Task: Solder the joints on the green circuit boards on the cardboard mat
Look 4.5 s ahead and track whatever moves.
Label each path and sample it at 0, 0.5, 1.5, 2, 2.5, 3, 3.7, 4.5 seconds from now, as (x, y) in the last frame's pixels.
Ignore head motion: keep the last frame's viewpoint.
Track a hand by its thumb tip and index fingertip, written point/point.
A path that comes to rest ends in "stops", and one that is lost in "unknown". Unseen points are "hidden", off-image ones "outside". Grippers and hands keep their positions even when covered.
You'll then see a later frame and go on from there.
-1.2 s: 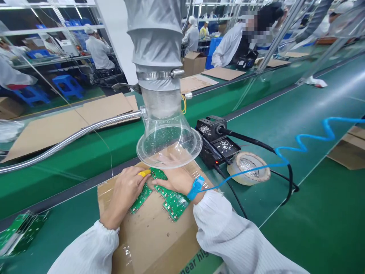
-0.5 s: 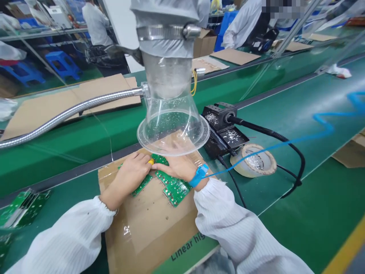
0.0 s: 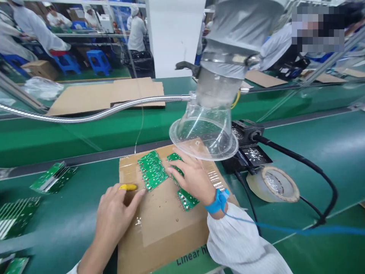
batch of green circuit boards: (152, 170) (152, 173) (151, 171) (151, 180) (150, 180) (201, 227) (193, 215) (193, 196)
green circuit board: (188, 199) (188, 199) (188, 199) (188, 199) (188, 199) (192, 196) (191, 199) (192, 190)
green circuit board: (182, 191) (182, 191) (182, 191) (182, 191) (182, 191) (182, 191) (190, 190) (190, 185)
left hand: (144, 191)/(134, 192) (149, 192)/(141, 194) (146, 170)/(136, 176) (146, 160)/(136, 164) (133, 168)/(131, 171) (183, 196)/(175, 193) (180, 192)/(176, 196) (176, 176)/(169, 177)
right hand: (169, 169)/(167, 165) (161, 185)/(161, 179) (156, 176)/(153, 160) (154, 185)/(153, 178) (155, 183)/(151, 171) (203, 232)/(197, 214) (200, 219)/(192, 200) (194, 204)/(187, 180)

